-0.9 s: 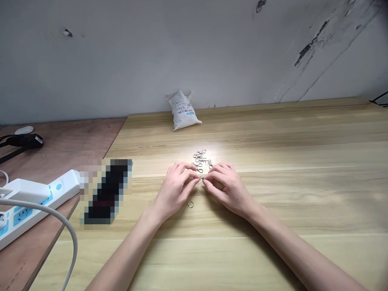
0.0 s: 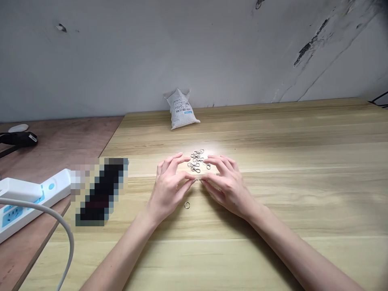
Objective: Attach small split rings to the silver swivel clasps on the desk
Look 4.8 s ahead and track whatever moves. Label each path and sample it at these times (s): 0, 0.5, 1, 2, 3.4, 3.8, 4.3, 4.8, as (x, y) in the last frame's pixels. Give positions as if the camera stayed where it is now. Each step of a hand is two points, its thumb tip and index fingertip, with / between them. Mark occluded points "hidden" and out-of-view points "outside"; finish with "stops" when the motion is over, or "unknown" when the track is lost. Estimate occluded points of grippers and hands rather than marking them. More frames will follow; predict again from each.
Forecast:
silver swivel clasp: (200, 178) (200, 178) (200, 179) (198, 179) (198, 175) (198, 178) (198, 179) (196, 187)
left hand: (191, 178)/(194, 181) (191, 178)/(194, 179) (191, 179)/(195, 181) (194, 178)/(199, 178) (195, 177)/(196, 179) (195, 180)/(199, 180) (194, 178)/(194, 182) (193, 185)/(193, 189)
right hand: (206, 180)/(202, 180) (206, 179)/(204, 181) (204, 183)/(200, 184) (201, 181)/(197, 177) (201, 178)/(198, 175) (206, 178)/(199, 176) (200, 181)/(198, 181) (201, 186)/(200, 190)

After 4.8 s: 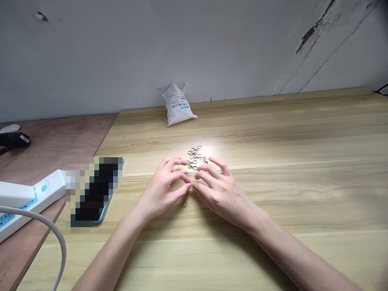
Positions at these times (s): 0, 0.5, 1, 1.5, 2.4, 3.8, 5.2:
silver swivel clasp: (193, 185) (193, 187) (192, 188) (193, 187) (195, 186) (195, 185) (197, 177)
left hand: (189, 184)/(190, 187) (189, 187)/(191, 190) (188, 188)/(187, 193) (189, 185)/(188, 190) (191, 183)/(190, 186) (192, 186)/(193, 187) (192, 204)/(189, 194)
right hand: (198, 184)/(197, 188) (198, 185)/(198, 190) (198, 186)/(197, 191) (196, 186)/(199, 192) (196, 188)/(199, 193) (199, 185)/(200, 191) (206, 171)/(202, 165)

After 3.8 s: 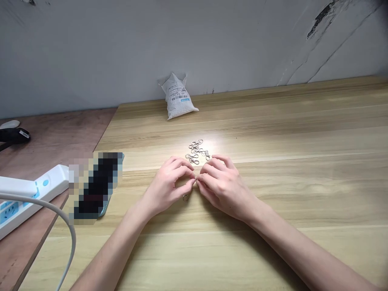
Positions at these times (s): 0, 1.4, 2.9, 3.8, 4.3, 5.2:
silver swivel clasp: (196, 179) (198, 171) stops
silver swivel clasp: hidden hidden (221, 180) (233, 145) (220, 157) (203, 175)
small split ring: (186, 197) hidden (178, 188) (178, 189) (178, 189) hidden
left hand: (193, 180)/(195, 181) (193, 198)/(190, 188) (180, 192)/(178, 189) (174, 194)/(172, 191) (175, 188)/(172, 190) (190, 174)/(198, 173)
right hand: (200, 179)/(201, 185) (207, 165)/(203, 159) (225, 178)/(223, 181) (235, 148)/(236, 147) (224, 158)/(221, 158) (208, 177)/(201, 176)

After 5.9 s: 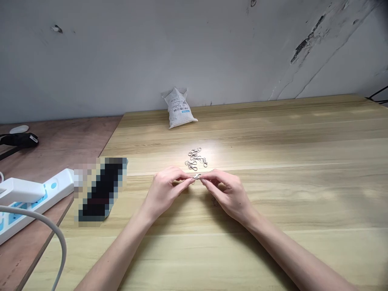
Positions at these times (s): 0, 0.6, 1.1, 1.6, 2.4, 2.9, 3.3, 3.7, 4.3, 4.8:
left hand: (193, 180)/(192, 183) (190, 179)/(196, 178) (192, 180)/(193, 184) (196, 182)/(197, 185) (194, 183)/(196, 180) (194, 185)/(192, 187) (191, 183)/(192, 186) (174, 172)/(172, 159) (175, 174)/(174, 174) (176, 173)/(177, 175)
right hand: (205, 181)/(199, 181) (205, 180)/(199, 179) (207, 178)/(202, 177) (201, 184)/(196, 181) (203, 183)/(196, 183) (202, 187)/(196, 187) (206, 187)/(200, 191) (209, 181)/(205, 183) (214, 174)/(211, 173) (210, 178)/(207, 178)

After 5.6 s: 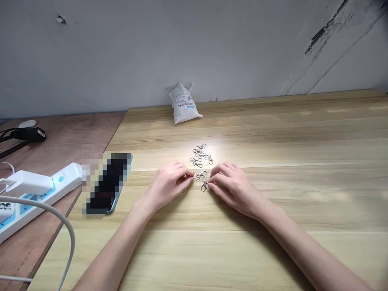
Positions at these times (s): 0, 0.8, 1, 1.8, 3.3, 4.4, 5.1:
small split ring: (194, 176) (198, 177) (198, 175) (200, 174) (201, 174) stops
left hand: (193, 177)/(193, 179) (197, 177)/(198, 180) (197, 176)/(200, 174) (198, 177)/(203, 176) (198, 177)/(200, 179) stops
right hand: (212, 182)/(210, 186) (212, 184)/(210, 189) (211, 185)/(209, 190) (216, 178)/(206, 170) (214, 179)/(211, 178) stops

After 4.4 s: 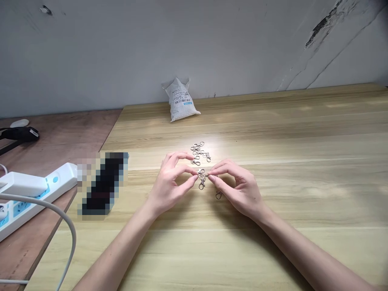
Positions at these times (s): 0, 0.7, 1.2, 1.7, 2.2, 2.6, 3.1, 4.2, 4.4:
silver swivel clasp: (206, 175) (205, 176) (204, 179) (203, 183) (203, 184) (202, 185) (201, 187) (203, 199) (202, 210)
small split ring: (198, 175) (199, 176) (202, 181) (202, 185) (201, 185) (201, 186) (200, 187) (201, 192) (200, 203)
left hand: (195, 176)/(197, 177) (195, 176)/(197, 178) (200, 184)/(202, 185) (201, 188)/(203, 188) (200, 187)/(201, 188) (200, 188)/(201, 188) (200, 189)/(200, 190) stops
right hand: (212, 178)/(209, 178) (211, 179)/(209, 180) (209, 180)/(205, 182) (207, 184)/(203, 186) (206, 186)/(202, 187) (206, 187)/(202, 189) (205, 189)/(203, 192) (205, 193)/(209, 201) (205, 192)/(209, 200)

